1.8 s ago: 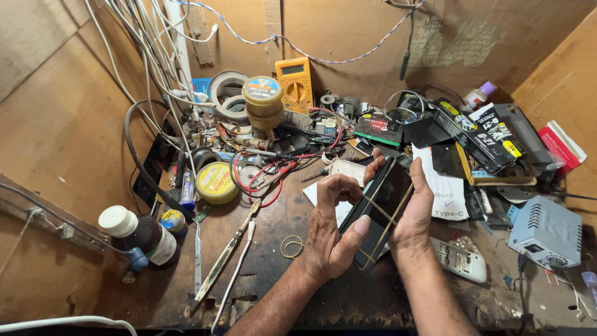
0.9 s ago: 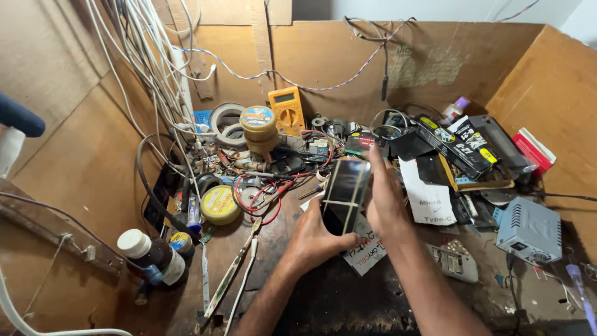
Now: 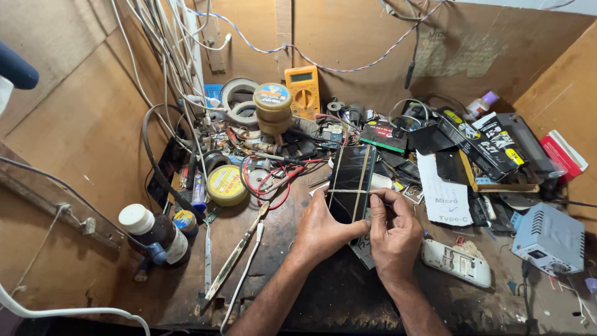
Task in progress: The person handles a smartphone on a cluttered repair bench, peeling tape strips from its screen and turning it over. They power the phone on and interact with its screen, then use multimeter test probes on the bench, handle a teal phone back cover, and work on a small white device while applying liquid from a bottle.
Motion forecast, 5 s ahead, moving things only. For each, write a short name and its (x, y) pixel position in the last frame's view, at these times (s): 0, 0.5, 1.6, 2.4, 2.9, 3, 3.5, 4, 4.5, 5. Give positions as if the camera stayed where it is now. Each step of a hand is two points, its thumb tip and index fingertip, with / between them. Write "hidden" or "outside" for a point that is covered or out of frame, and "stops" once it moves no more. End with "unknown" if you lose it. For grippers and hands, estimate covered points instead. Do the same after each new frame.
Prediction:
teal smartphone wrapped in rubber bands: (351, 189) (352, 190) (373, 201) (347, 206) (321, 187) (312, 182) (306, 187) (307, 190) (308, 193) (305, 189)
left hand: (368, 223)/(336, 189) (366, 226)/(336, 192) (374, 246)/(334, 165) (318, 161)/(355, 179) (290, 149)/(321, 154) (280, 144)/(305, 148) (279, 160)/(300, 163) (280, 166)/(298, 165) (282, 169)/(301, 171) (281, 167)/(303, 167)
right hand: (373, 199)/(374, 194) (374, 203)/(373, 197) (421, 153)/(373, 152) (382, 139)/(342, 153) (376, 196)/(379, 178) (357, 222)/(367, 195) (340, 222)/(360, 195) stops

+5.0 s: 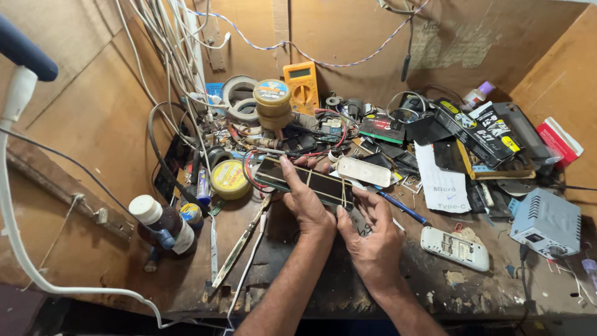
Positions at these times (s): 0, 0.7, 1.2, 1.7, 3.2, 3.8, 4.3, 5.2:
teal smartphone wrapped in rubber bands: (306, 182) (302, 181) (278, 163) (271, 186) (311, 229) (316, 242) (317, 227) (340, 235)
tan rubber band: (301, 238) (301, 238) (301, 238) (307, 237) (352, 198) (371, 196) (368, 219) (365, 214)
left hand: (283, 162)/(304, 162) (274, 164)/(287, 154) (239, 128)/(273, 122) (238, 129)/(287, 139) (316, 181)/(343, 191) (362, 241)/(349, 242) (351, 205)/(355, 196) (348, 254)/(333, 248)
right hand: (341, 211)/(357, 189) (345, 213)/(359, 191) (349, 209)/(349, 198) (319, 232)/(326, 231) (359, 200)/(357, 199) (387, 187)/(365, 175) (425, 194)/(432, 226) (377, 220)/(373, 227)

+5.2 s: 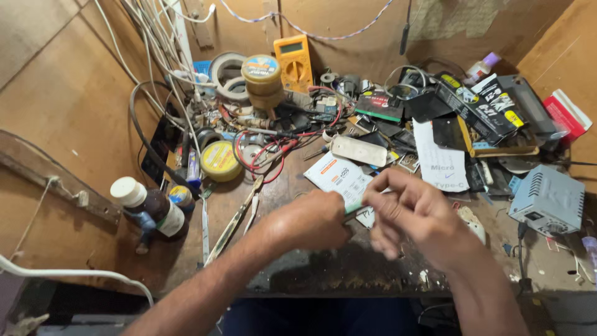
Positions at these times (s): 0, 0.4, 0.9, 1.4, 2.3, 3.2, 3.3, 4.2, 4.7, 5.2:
teal smartphone wrapped in rubber bands: (336, 217) (315, 217) (323, 216) (329, 230) (342, 219) (321, 222) (319, 226) (321, 231) (323, 226) (335, 204)
tan rubber band: (358, 195) (357, 193) (351, 182) hidden hidden (352, 194) (352, 192) (361, 211) (366, 222) (348, 184)
left hand: (344, 235)/(330, 230) (356, 220)/(357, 215) (366, 209)/(371, 209) (337, 238)/(339, 217) (373, 252)/(384, 217) (360, 238)/(360, 230) (360, 235)/(364, 223) (334, 233)/(335, 214) (345, 230)/(344, 209) (350, 229)/(340, 211)
right hand: (371, 201)/(367, 208) (374, 223)/(379, 235) (410, 204)/(410, 220) (387, 179)/(384, 201) (410, 199)/(409, 219) (372, 234)/(370, 239) (385, 229)/(384, 241) (370, 197)/(367, 212) (375, 224)/(386, 212) (403, 217)/(410, 206)

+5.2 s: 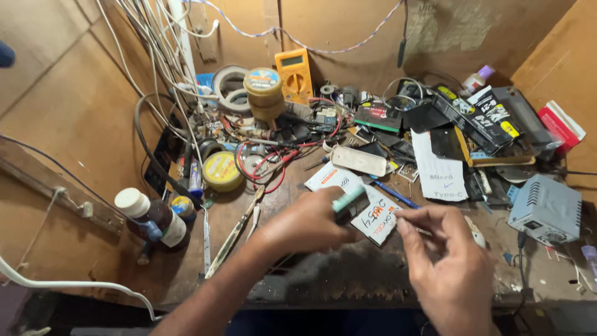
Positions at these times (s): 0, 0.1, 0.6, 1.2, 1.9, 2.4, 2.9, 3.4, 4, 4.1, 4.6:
teal smartphone wrapped in rubber bands: (336, 213) (316, 228) (322, 238) (325, 242) (331, 232) (334, 216) (345, 160) (355, 164) (360, 163) (360, 162) (347, 166)
tan rubber band: (349, 194) (345, 187) (339, 188) (341, 190) hidden hidden (330, 129) (337, 134) (342, 133) (342, 133) (328, 137)
left hand: (351, 239)/(340, 220) (357, 221)/(356, 205) (344, 213)/(362, 207) (350, 216)/(362, 211) (359, 217)/(341, 205) (372, 190)/(363, 188) (334, 117)/(357, 132) (324, 144)/(321, 122) (316, 149)/(326, 122) (318, 149)/(326, 122) (303, 143)/(342, 136)
right hand: (404, 226)/(410, 215) (390, 208)/(392, 194) (369, 201)/(365, 183) (372, 199)/(368, 183) (354, 187)/(349, 170) (365, 163)/(363, 150) (334, 197)/(366, 143) (348, 193)/(382, 144) (352, 191)/(383, 146) (351, 190)/(384, 145) (340, 194)/(378, 143)

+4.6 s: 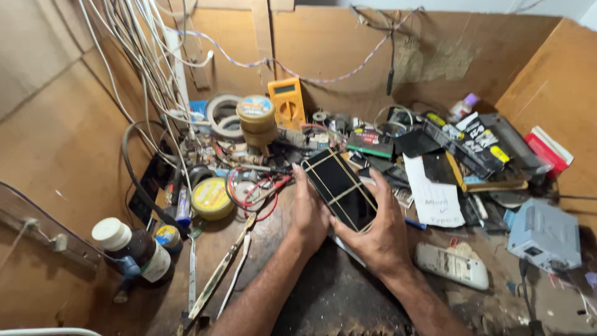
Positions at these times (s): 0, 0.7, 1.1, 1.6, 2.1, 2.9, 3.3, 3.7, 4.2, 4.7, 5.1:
teal smartphone wrapped in rubber bands: (341, 191) (347, 214) (345, 216) (342, 216) (338, 218) (336, 192) (343, 192) (350, 190) stops
tan rubber band: (321, 162) (352, 173) (353, 175) (353, 177) (350, 178) (319, 161) (329, 160) (336, 157) (333, 160) stops
left hand: (296, 169)/(336, 161) (327, 164)/(368, 184) (329, 163)/(374, 182) (332, 169)/(373, 186) (330, 170)/(370, 186) (294, 161)/(334, 158) (295, 159)/(347, 162) (317, 162)/(321, 139) (309, 168)/(321, 147) (318, 161)/(328, 151) (318, 164)/(329, 158)
right hand: (335, 221)/(372, 168) (377, 177)/(373, 167) (379, 175)/(375, 165) (379, 177)/(372, 172) (376, 179)/(369, 173) (335, 219)/(362, 173) (332, 222)/(353, 176) (338, 218)/(365, 174) (341, 217)/(362, 175) (340, 218)/(369, 169) (341, 220)/(369, 171)

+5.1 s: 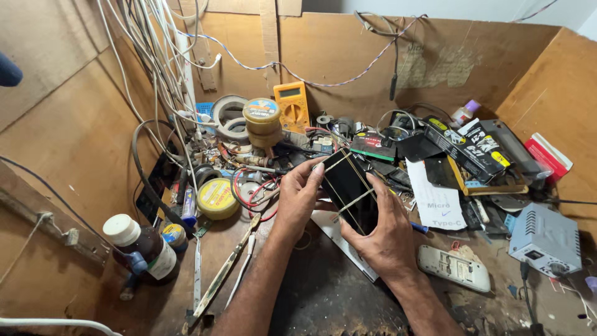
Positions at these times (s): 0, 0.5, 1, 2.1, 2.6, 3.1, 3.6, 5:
teal smartphone wrapped in rubber bands: (352, 193) (343, 202) (405, 166) (496, 139) stops
left hand: (321, 166)/(332, 160) (319, 169)/(322, 163) (302, 165)/(309, 162) (323, 165)/(325, 160) (364, 166)/(357, 151) outside (44, 196)/(9, 175) outside/(235, 291)
right hand: (343, 222)/(372, 174) (335, 230)/(361, 180) (395, 193)/(432, 158) (488, 139)/(517, 145) (440, 130)/(442, 137) (398, 161)/(407, 156) (397, 166)/(412, 152) (371, 167)/(382, 158)

